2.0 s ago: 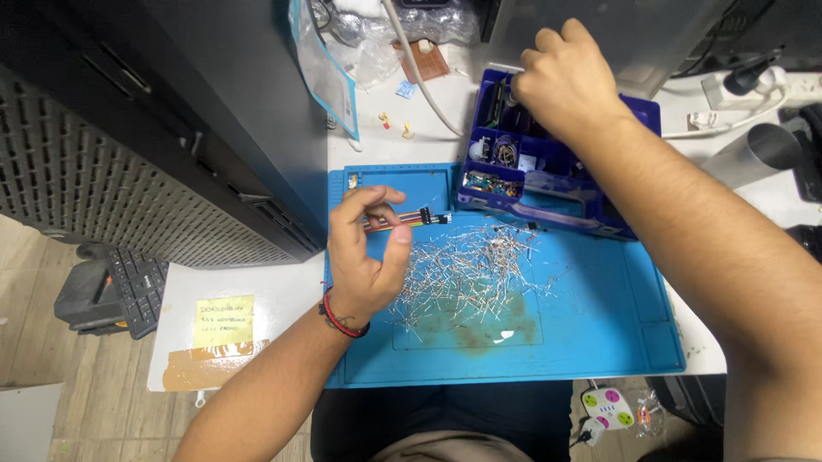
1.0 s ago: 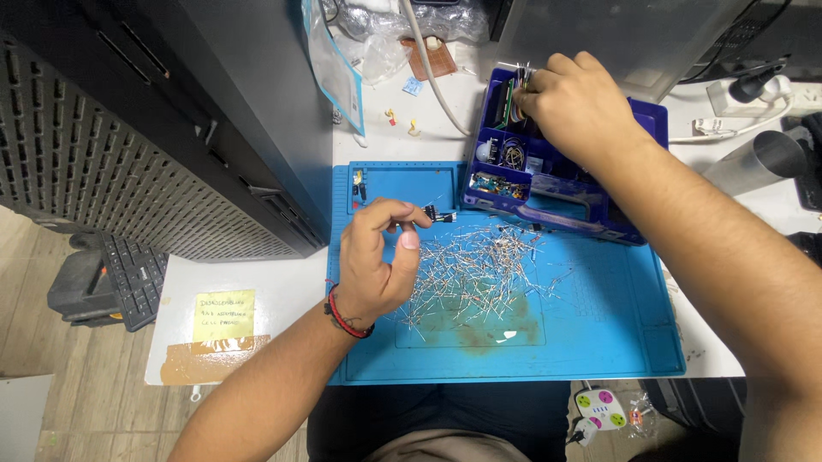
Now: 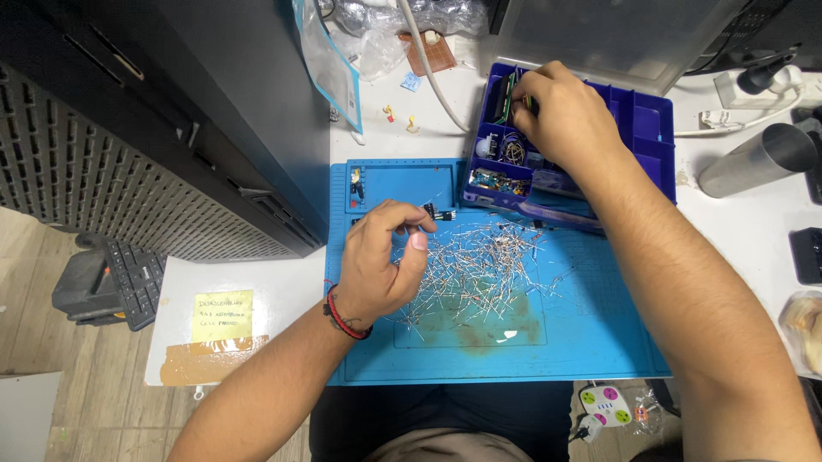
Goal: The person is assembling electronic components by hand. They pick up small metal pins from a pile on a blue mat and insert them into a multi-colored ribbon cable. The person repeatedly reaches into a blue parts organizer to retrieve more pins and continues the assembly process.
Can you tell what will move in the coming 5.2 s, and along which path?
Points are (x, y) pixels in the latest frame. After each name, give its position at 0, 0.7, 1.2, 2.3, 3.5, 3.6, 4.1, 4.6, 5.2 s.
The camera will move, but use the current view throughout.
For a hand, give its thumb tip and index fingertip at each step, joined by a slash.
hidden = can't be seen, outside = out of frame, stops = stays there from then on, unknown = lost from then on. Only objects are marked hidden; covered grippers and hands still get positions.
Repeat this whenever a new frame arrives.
pile of small wire-leaded components: (470, 267) (470, 267) (470, 267) (470, 267) (477, 271) (475, 271) (483, 278) stops
left hand: (419, 235)/(420, 216) (420, 235)/(425, 221) (422, 237)/(427, 226) (420, 229)/(432, 208) (456, 259)/(469, 243) (454, 253)/(465, 243) (453, 254)/(461, 246) (460, 261)/(462, 250) (462, 264)/(464, 253)
right hand: (520, 108)/(516, 99) (523, 96)/(525, 98) (520, 94)/(536, 109) (517, 121)/(511, 85) (480, 304)/(497, 237) (476, 296)/(492, 229) (551, 278)/(551, 246) (551, 281)/(545, 261) (519, 270)/(508, 261)

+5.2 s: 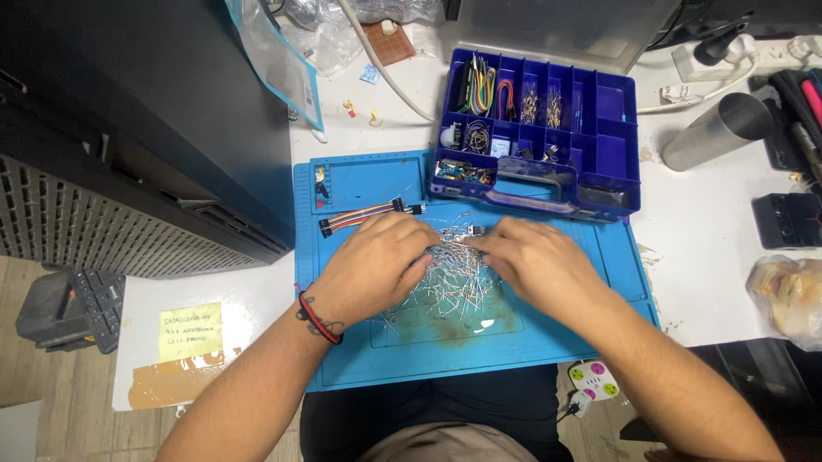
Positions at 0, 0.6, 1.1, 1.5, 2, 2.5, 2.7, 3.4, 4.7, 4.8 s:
left hand: (429, 258)/(432, 246) (429, 259)/(431, 250) (430, 258)/(430, 250) (444, 294)/(460, 260) (439, 281)/(442, 262) (437, 279)/(437, 261) (438, 278)/(438, 260) (451, 268)/(450, 259) (433, 243)/(435, 239) (434, 244)/(435, 240)
right hand: (487, 259)/(477, 250) (488, 249)/(487, 250) (491, 253)/(489, 250) (486, 254)/(486, 252) (492, 251)/(493, 244) (485, 252)/(494, 252) (489, 255)/(496, 252) (468, 265)/(469, 255) (490, 228)/(492, 219) (469, 250)/(468, 231)

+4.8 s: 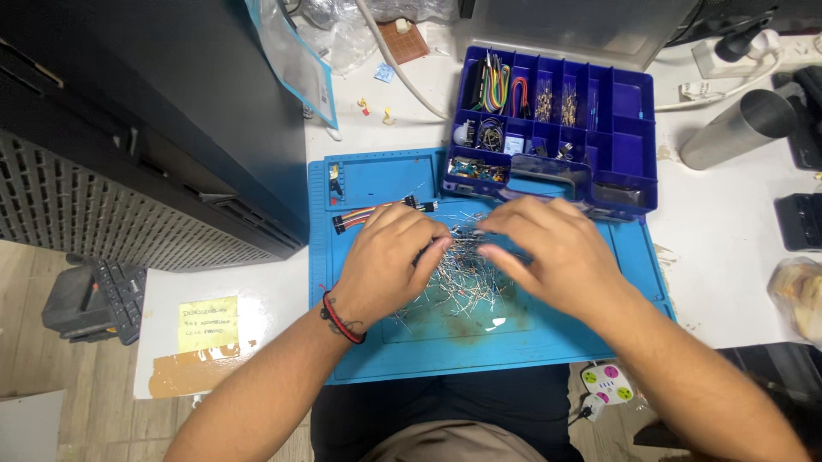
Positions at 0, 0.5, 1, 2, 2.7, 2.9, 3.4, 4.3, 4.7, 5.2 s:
black transistor with metal tab: (494, 218) (494, 218) (494, 218) (494, 218) (494, 218) (494, 218) (494, 217) (565, 150) stops
small resistor with wire leads: hidden (439, 219) (443, 215) (442, 222) (569, 102) (572, 99) hidden hidden hidden hidden
left hand: (447, 240)/(448, 236) (440, 229)/(440, 209) (432, 216)/(435, 211) (438, 222)/(434, 214) (433, 220)/(433, 216) (437, 225)/(434, 225) (459, 281)/(473, 238) (447, 265)/(456, 256) (448, 267)/(454, 255) (436, 258)/(436, 254)
right hand: (482, 246)/(481, 228) (445, 215)/(442, 218) (451, 205)/(448, 207) (444, 224)/(447, 212) (578, 103)/(580, 96) (576, 99)/(582, 94) (511, 223)/(513, 221) (596, 110)/(604, 109) (564, 130)/(583, 119) (475, 264)/(462, 266)

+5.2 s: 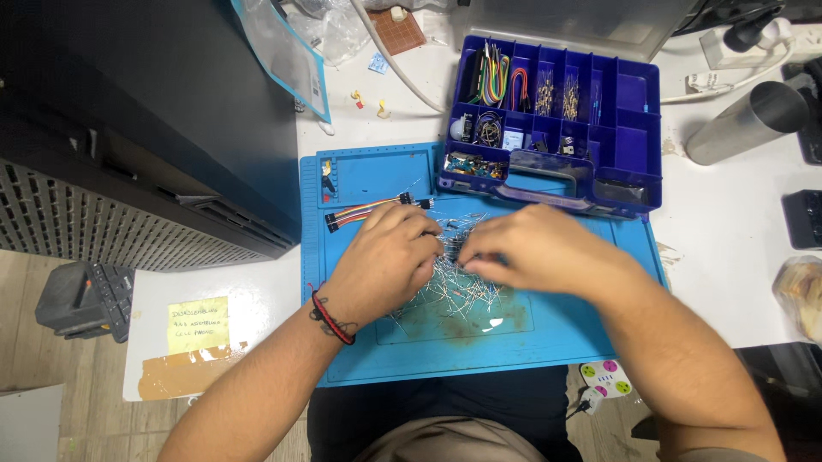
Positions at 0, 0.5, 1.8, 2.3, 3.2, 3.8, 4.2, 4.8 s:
small diode with wire leads: hidden hidden hidden (509, 247) (509, 272) (541, 215) (644, 84) (627, 74)
right hand: (472, 264)/(459, 266) (462, 260)/(464, 258) (462, 256)/(464, 250) (525, 248)/(517, 241) (523, 280)/(527, 276) (557, 225)/(550, 217) (648, 92)/(656, 86) (546, 175)/(543, 172)

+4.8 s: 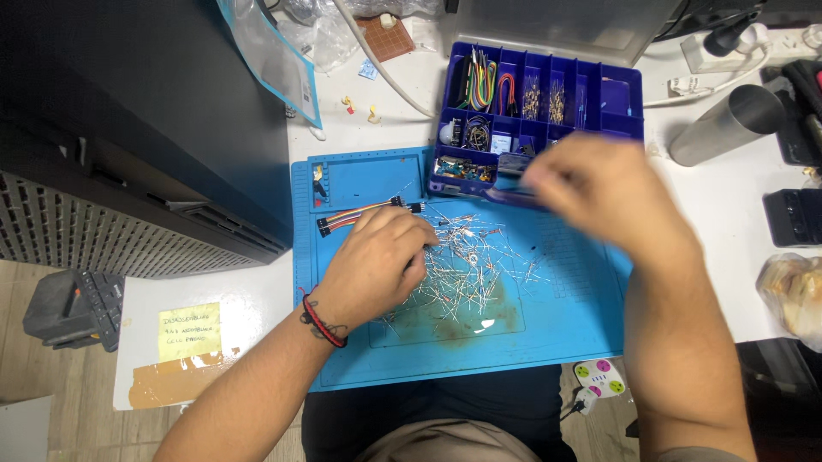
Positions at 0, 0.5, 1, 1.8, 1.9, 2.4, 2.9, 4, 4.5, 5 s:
pile of small wire-leaded components: (457, 267) (457, 267) (460, 270) (453, 266) (451, 266) (422, 275) stops
thin wire-leaded component: hidden hidden hidden hidden hidden (457, 230) (443, 230) (436, 251) (423, 225) (420, 223)
left hand: (422, 250)/(433, 244) (419, 254)/(429, 248) (441, 297)/(469, 244) (456, 304)/(457, 230) (456, 297)/(454, 224) (446, 287)/(447, 221) (434, 259)/(436, 219) (438, 258)/(438, 240) (420, 232)/(416, 208) (417, 227)/(412, 206)
right hand: (532, 178)/(530, 174) (503, 227)/(490, 226) (493, 253)/(490, 225) (488, 238)/(489, 237) (484, 236)/(488, 237) (484, 227)/(482, 234) (459, 228)/(467, 226) (433, 244)/(444, 239) (475, 258)/(480, 254) (485, 264)/(485, 260)

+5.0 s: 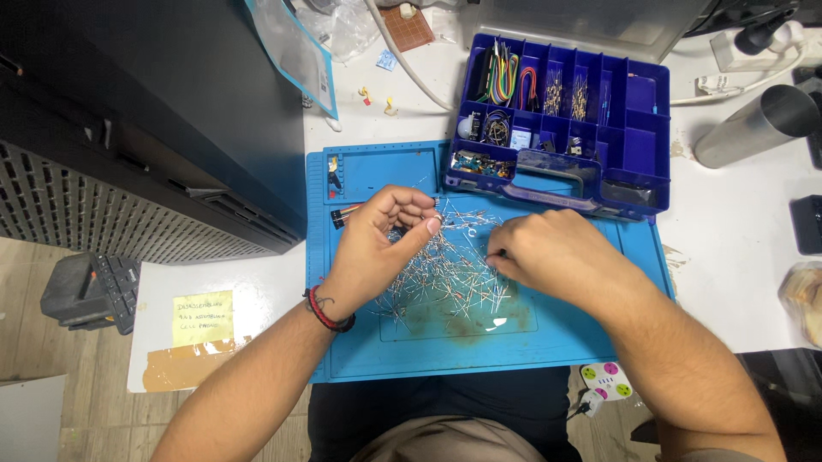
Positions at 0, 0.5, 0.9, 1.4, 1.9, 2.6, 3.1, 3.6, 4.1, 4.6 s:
thin wire-leaded component: (438, 218) (442, 221) (444, 224) (445, 224) (445, 226) (454, 234) (451, 232) (442, 222) stops
left hand: (435, 222)/(430, 201) (439, 224)/(433, 205) (441, 227)/(435, 210) (440, 229)/(436, 211) (440, 230)/(438, 211) (447, 237)/(443, 221) (448, 240)/(445, 216) (438, 226)/(430, 206) stops
right hand: (502, 263)/(502, 259) (496, 265)/(499, 261) (488, 256)/(496, 251) (498, 249)/(491, 239) (494, 240)/(494, 227) (459, 237)/(466, 222) (458, 243)/(463, 223) (479, 240)/(476, 232) stops

